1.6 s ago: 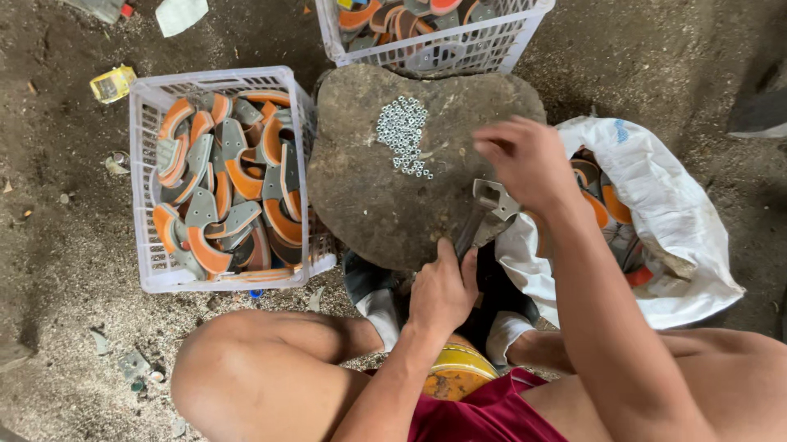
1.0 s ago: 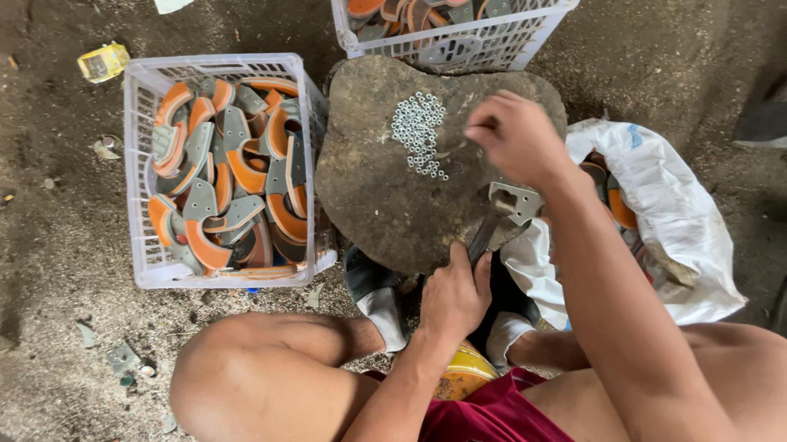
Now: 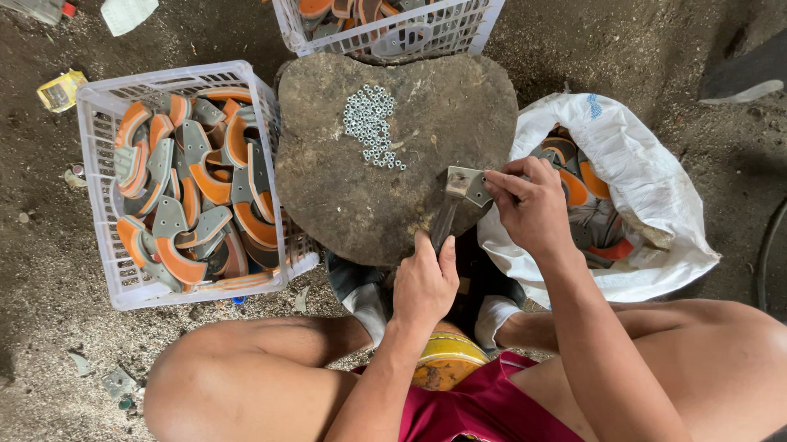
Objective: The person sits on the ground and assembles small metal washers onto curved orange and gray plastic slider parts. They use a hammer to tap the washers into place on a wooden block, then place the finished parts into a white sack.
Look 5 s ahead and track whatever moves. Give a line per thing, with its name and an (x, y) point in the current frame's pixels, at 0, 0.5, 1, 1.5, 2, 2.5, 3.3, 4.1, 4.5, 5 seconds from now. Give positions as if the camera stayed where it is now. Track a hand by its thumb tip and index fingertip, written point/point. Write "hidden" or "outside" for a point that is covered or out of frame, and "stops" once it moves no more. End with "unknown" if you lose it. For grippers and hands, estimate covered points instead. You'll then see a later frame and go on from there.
hammer: (446, 211) (446, 214) (492, 212) (482, 205) (473, 205) (449, 215) stops
curved orange and gray slider part: (481, 188) (490, 189) (497, 190) (498, 187) (495, 186) (481, 185) stops
left hand: (452, 240)/(432, 245) (453, 242)/(430, 245) (483, 242)/(459, 232) (480, 238)/(458, 231) (470, 234)/(448, 234) (449, 249)/(428, 250) (449, 249)/(430, 257) (450, 247)/(424, 244) stops
right hand: (491, 188)/(486, 174) (513, 192)/(508, 199) (515, 194)/(511, 197) (515, 193)/(513, 198) (514, 189)/(512, 194) (476, 152)/(478, 136) (403, 120)/(403, 116) (482, 204)/(483, 189) (480, 203)/(481, 190) (500, 195)/(503, 182)

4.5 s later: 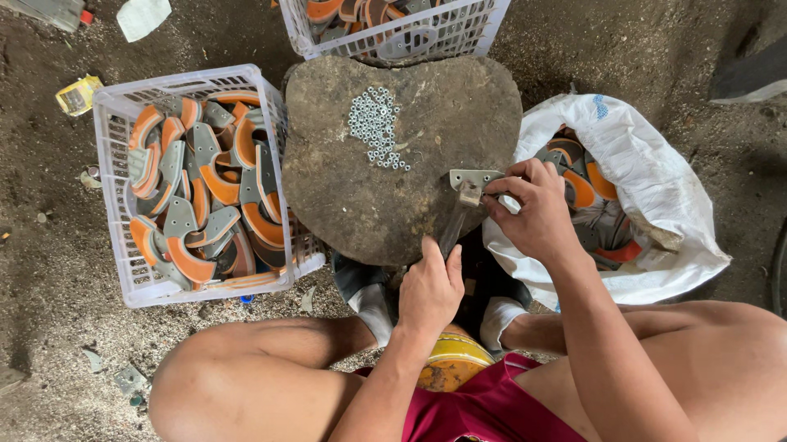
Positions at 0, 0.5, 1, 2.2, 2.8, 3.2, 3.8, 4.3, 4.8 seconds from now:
hammer: (457, 216) (454, 216) (479, 244) (463, 216) (463, 216) (464, 217) (463, 220) (465, 221) (458, 214)
left hand: (459, 249)/(433, 246) (458, 248)/(433, 248) (485, 263)/(472, 253) (462, 250)/(442, 258) (459, 249)/(439, 256) (460, 249)/(441, 258) (460, 250)/(440, 257) (460, 251)/(442, 259) (459, 246)/(438, 252)
right hand: (488, 204)/(489, 191) (509, 196)/(512, 183) (509, 194)/(510, 183) (432, 129)/(428, 120) (433, 141)/(434, 136) (469, 172)/(453, 168) (473, 175)/(453, 173) (472, 170)/(459, 159) (502, 190)/(504, 203)

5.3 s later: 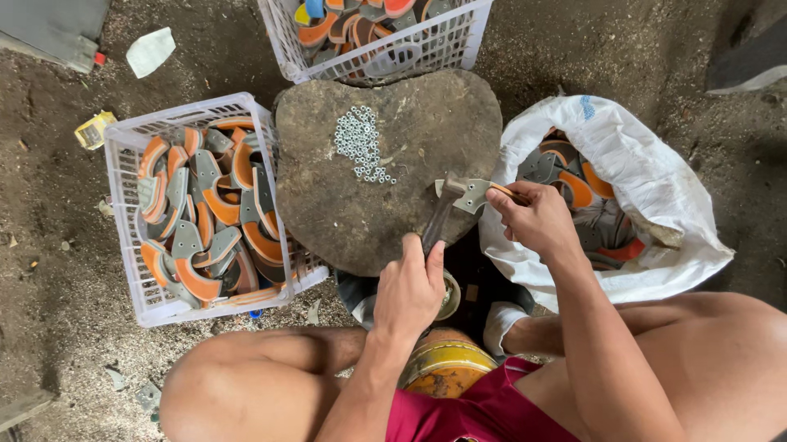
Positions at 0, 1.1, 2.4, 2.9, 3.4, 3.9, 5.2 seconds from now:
hammer: (440, 212) (410, 224) (415, 219) (407, 218) (427, 224) stops
curved orange and gray slider part: hidden hidden hidden (600, 161) (473, 195) (465, 197) (465, 197)
left hand: (440, 244)/(422, 249) (420, 252)/(411, 257) (417, 244)/(414, 254) (414, 245)/(413, 255) (428, 257)/(415, 263) stops
right hand: (490, 194)/(495, 203) (496, 192)/(500, 210) (537, 219)/(560, 189) (609, 175)/(613, 180) (487, 202)/(486, 197) (405, 154)/(400, 145) (403, 144)/(400, 146)

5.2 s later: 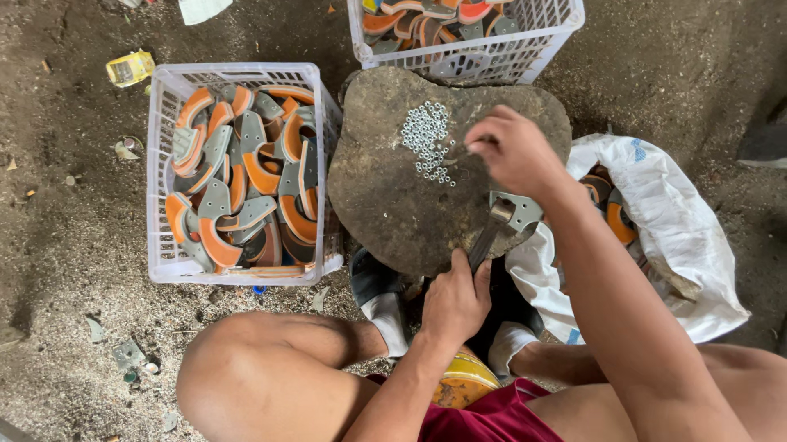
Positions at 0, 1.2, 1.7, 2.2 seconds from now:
right hand: (478, 148)/(474, 150) (532, 213)/(533, 201) (533, 213)/(537, 196) (550, 217)/(541, 218)

